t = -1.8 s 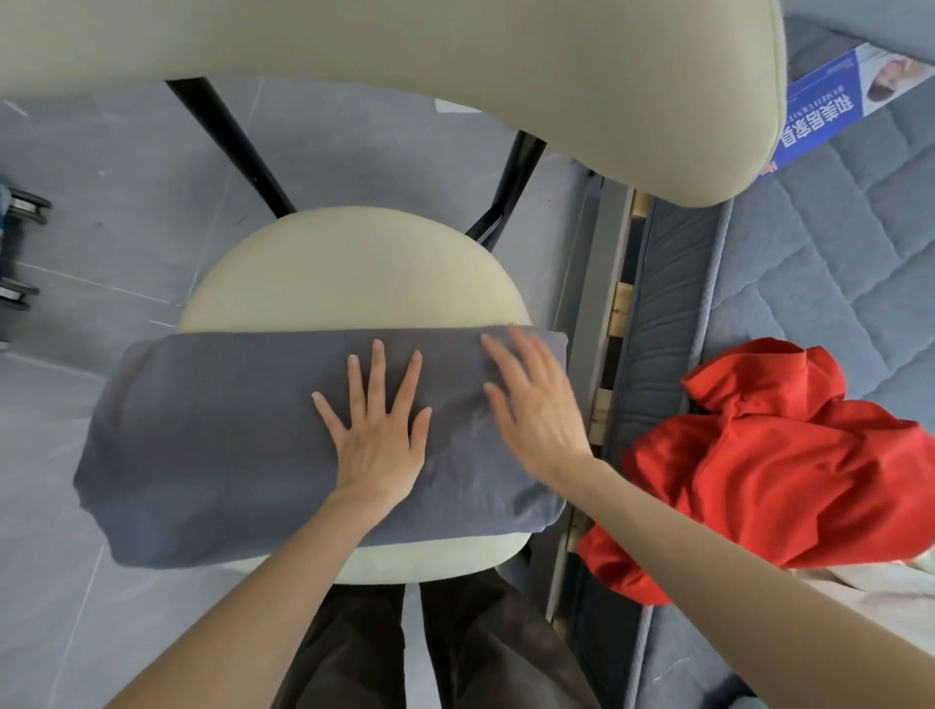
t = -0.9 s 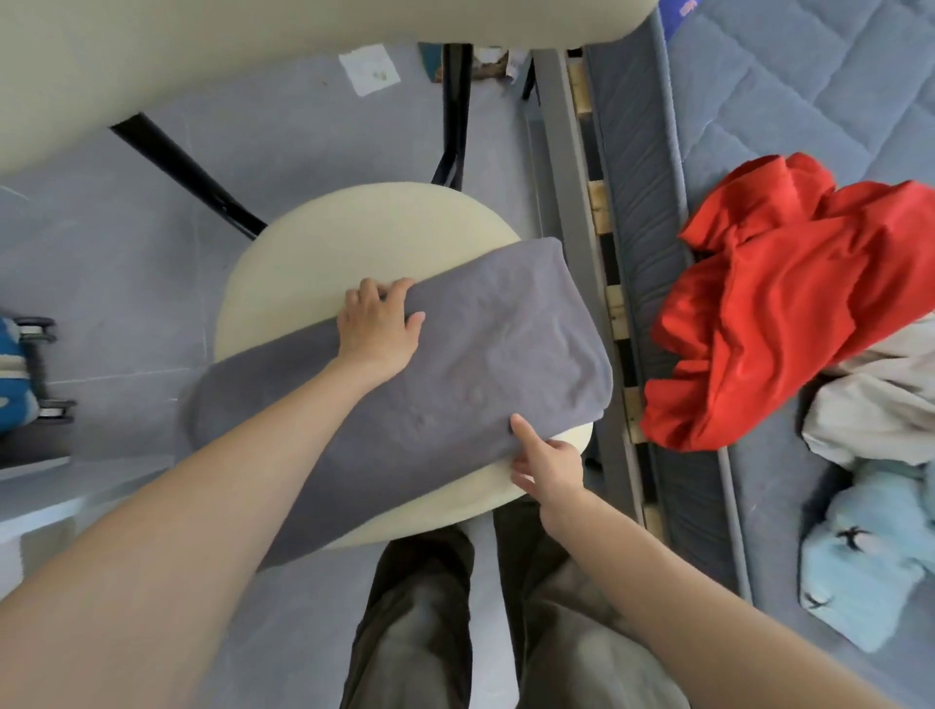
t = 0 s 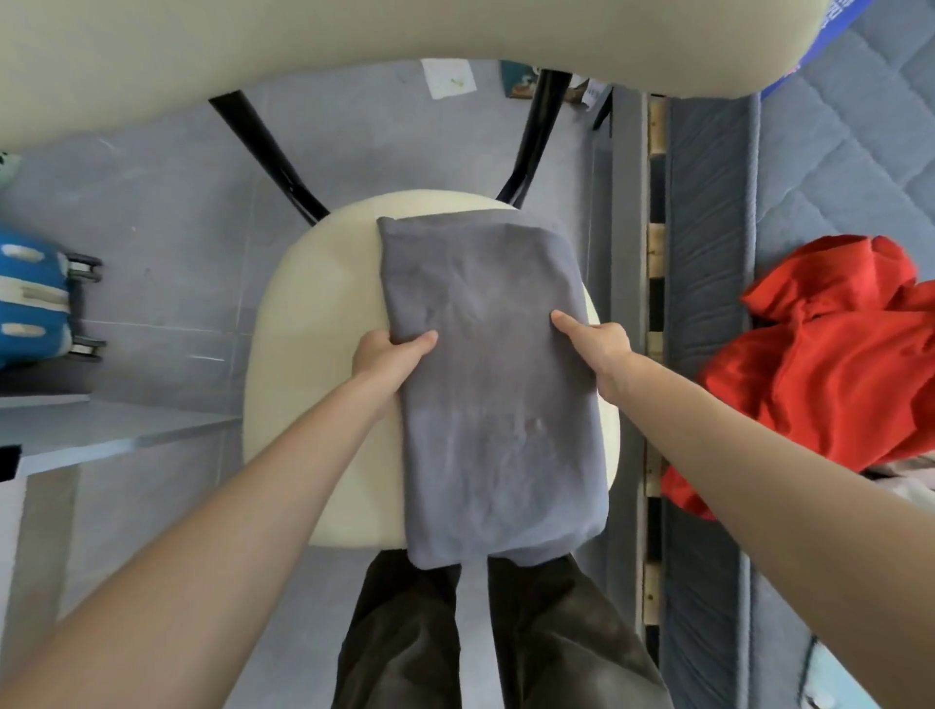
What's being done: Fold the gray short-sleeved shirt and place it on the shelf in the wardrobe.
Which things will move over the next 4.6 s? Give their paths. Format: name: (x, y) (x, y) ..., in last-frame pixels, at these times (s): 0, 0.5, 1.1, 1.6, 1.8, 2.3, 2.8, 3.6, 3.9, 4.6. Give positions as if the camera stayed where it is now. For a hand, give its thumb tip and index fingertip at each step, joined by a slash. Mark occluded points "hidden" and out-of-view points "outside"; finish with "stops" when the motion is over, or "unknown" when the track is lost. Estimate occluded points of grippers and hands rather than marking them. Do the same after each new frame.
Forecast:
gray short-sleeved shirt: (494, 392) (500, 413) (549, 560) (432, 148) (477, 355) (516, 448) (502, 395) (481, 376) (477, 380) (486, 379)
left hand: (432, 330)/(419, 336) (405, 372)/(346, 326) (354, 488)/(350, 437) (139, 455)/(136, 349) (357, 502)/(352, 486) (448, 552)/(431, 553) (402, 416)/(400, 424) (392, 393)/(400, 424) (393, 398)/(369, 390) (441, 368)/(417, 332)
right hand: (549, 311)/(562, 333) (593, 352)/(624, 311) (686, 432)/(674, 374) (795, 213)/(821, 150) (659, 391)/(635, 361) (667, 527)/(647, 491) (592, 331)/(585, 332) (562, 319)/(579, 303) (566, 327)/(556, 272) (514, 342)/(512, 292)

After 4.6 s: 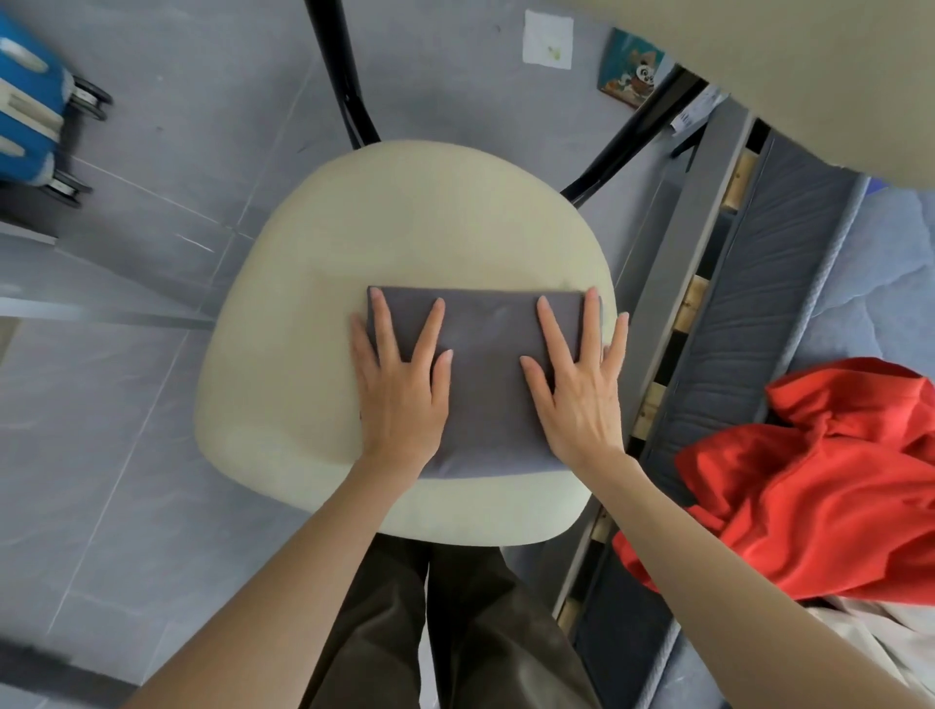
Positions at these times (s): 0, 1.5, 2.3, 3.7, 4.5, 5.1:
gray short-sleeved shirt: (488, 383) (289, 621) hidden hidden hidden hidden
left hand: (443, 352)/(431, 305) outside unknown
right hand: (529, 354)/(546, 300) (316, 662)/(331, 459) unknown

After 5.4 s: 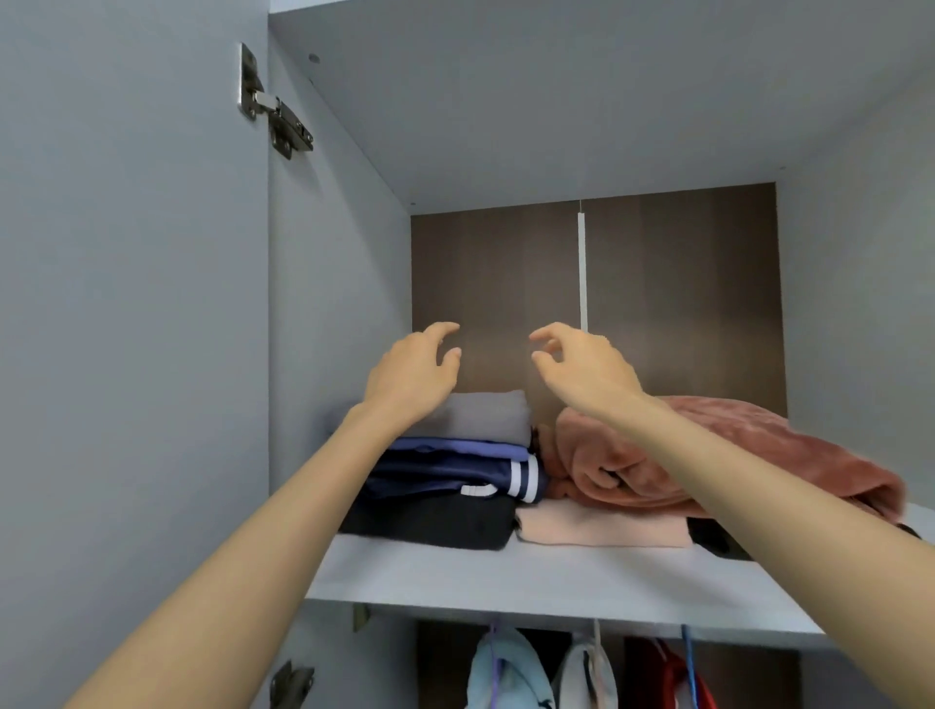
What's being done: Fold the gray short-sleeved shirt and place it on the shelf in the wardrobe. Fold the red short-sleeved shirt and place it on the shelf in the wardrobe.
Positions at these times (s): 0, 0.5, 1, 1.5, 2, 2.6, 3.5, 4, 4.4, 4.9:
left hand: (454, 343)/(454, 317) (527, 479)/(516, 418) unknown
right hand: (540, 347)/(530, 331) (676, 480)/(641, 445) outside unknown

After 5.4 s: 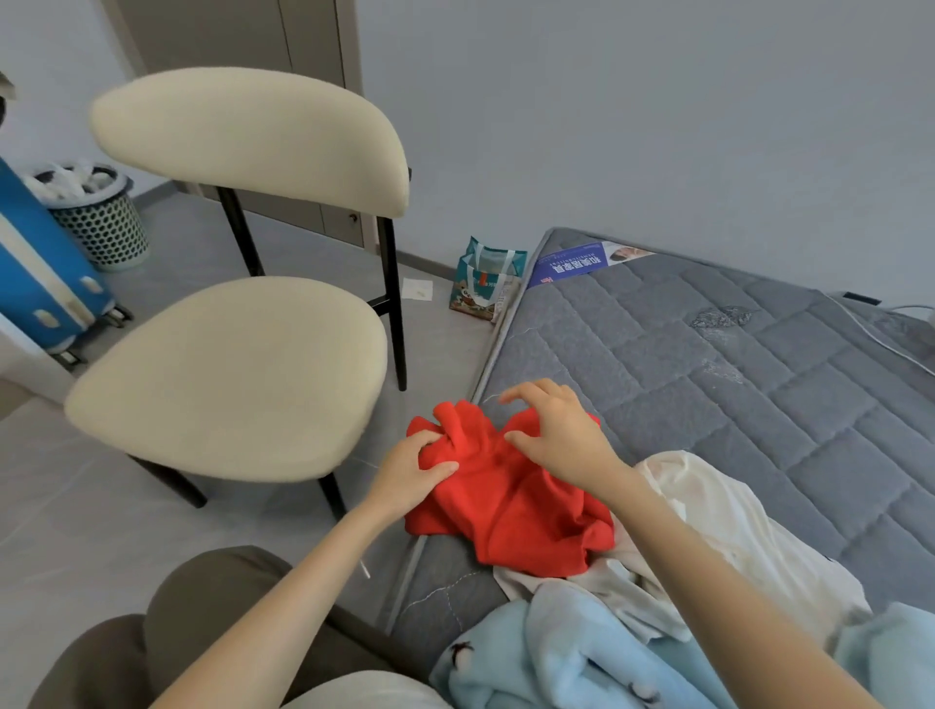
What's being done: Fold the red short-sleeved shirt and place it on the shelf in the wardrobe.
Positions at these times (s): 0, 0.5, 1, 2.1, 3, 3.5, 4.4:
red short-sleeved polo shirt: (508, 494) (440, 460) (202, 386) outside (179, 365) (203, 410) (226, 402)
left hand: (455, 462)/(447, 442) (375, 379)/(367, 375) outside outside (25, 457)/(75, 425) (117, 525)/(138, 477) (265, 462)/(261, 452)
right hand: (511, 435)/(501, 402) (429, 341)/(434, 333) outside (26, 52)/(23, 67) (320, 361)/(306, 363) (341, 429)/(315, 435) (349, 383)/(354, 395)

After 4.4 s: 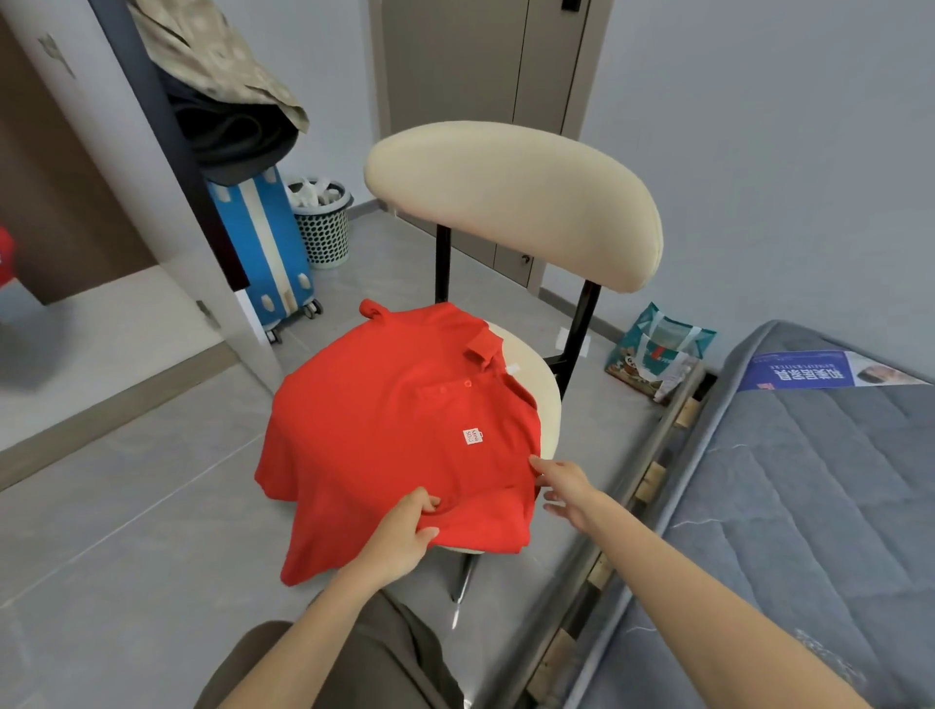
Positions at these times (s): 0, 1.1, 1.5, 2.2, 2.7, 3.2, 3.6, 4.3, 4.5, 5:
red short-sleeved polo shirt: (402, 436) (402, 426) (412, 427) (416, 420) (412, 424) (405, 421) (407, 411) (413, 426) (423, 459) (422, 447)
left hand: (433, 521)/(432, 511) (442, 525)/(439, 516) (448, 524)/(449, 516) (440, 514)/(439, 504) (444, 514)/(437, 512) (423, 484)/(414, 503) (410, 436)/(381, 431) (423, 510)/(416, 526) (441, 540)/(424, 552) (429, 514)/(427, 512)
right hand: (529, 459)/(528, 472) (503, 436)/(505, 440) (557, 448)/(547, 450) (547, 385)/(544, 387) (556, 474)/(516, 452) (513, 482)/(524, 489) (494, 415)/(496, 393) (540, 472)/(548, 494) (562, 517)/(565, 520) (501, 479)/(508, 474)

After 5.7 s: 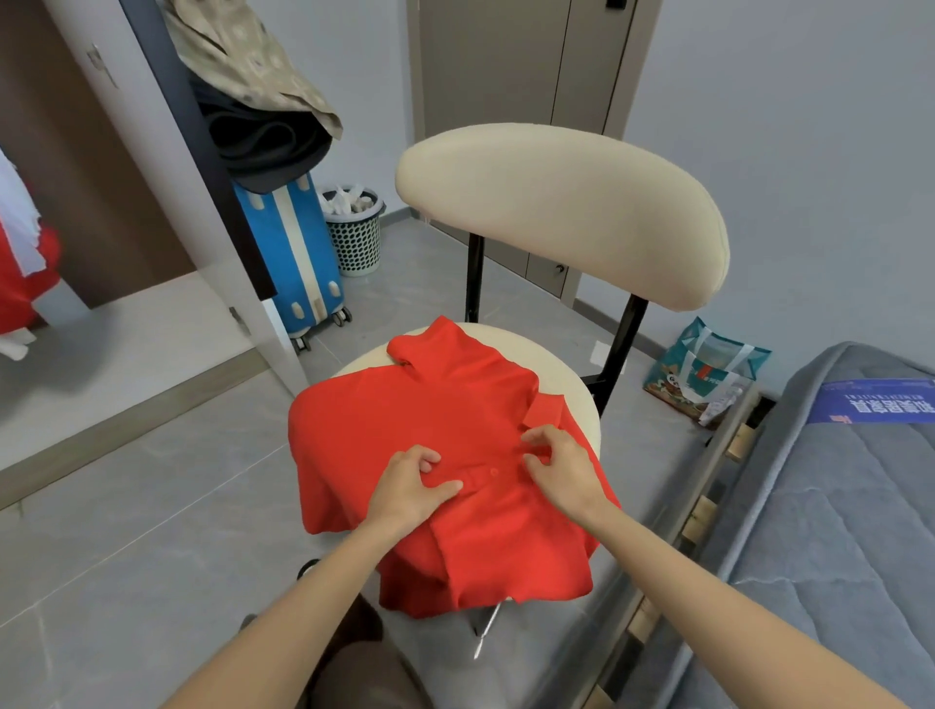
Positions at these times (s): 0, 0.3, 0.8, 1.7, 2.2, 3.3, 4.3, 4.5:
red short-sleeved polo shirt: (446, 460) (449, 453) (446, 447) (443, 470) (458, 478) (466, 464) (457, 553) (440, 479)
left hand: (460, 483)/(440, 460) (416, 382)/(396, 376) (417, 344)/(412, 348) (431, 440)/(442, 410) (477, 409)/(524, 375) (453, 363)/(455, 355) (357, 356)/(346, 333) (363, 304)/(355, 290)
right hand: (527, 458)/(519, 440) (493, 376)/(489, 364) (447, 347)/(461, 339) (504, 432)/(492, 429) (537, 517)/(602, 455) (579, 427)/(578, 409) (636, 377)/(627, 310) (594, 299)/(571, 274)

